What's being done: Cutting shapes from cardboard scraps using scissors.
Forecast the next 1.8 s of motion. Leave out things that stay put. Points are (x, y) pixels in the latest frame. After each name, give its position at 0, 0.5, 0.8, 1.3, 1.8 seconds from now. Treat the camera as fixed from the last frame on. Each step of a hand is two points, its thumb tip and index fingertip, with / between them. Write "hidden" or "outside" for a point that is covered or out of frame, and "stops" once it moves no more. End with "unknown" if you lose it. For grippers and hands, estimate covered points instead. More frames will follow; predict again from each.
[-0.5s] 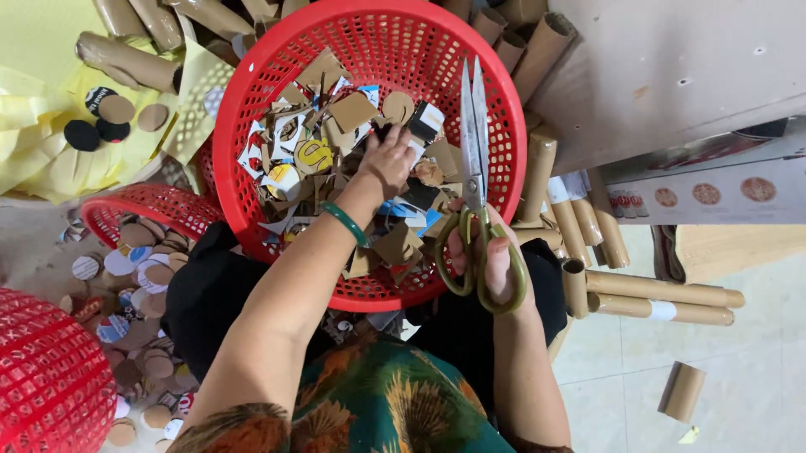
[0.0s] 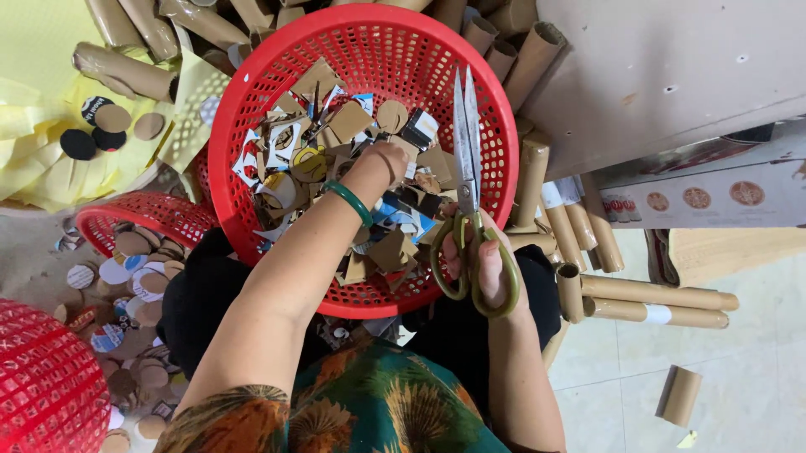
large scissors with olive-green handles: (469, 201) (469, 201) (467, 199) (455, 202) (420, 219)
brown cardboard piece: hidden hidden hidden (373, 139) (380, 173)
left hand: (387, 179)/(392, 170) (392, 206)/(386, 184) (400, 213)/(405, 181) (369, 146)/(395, 126) (379, 181)/(385, 166)
right hand: (494, 249)/(447, 210) (492, 248)/(449, 209) (490, 241)/(447, 208) (479, 264)/(434, 199) (428, 291)/(411, 201)

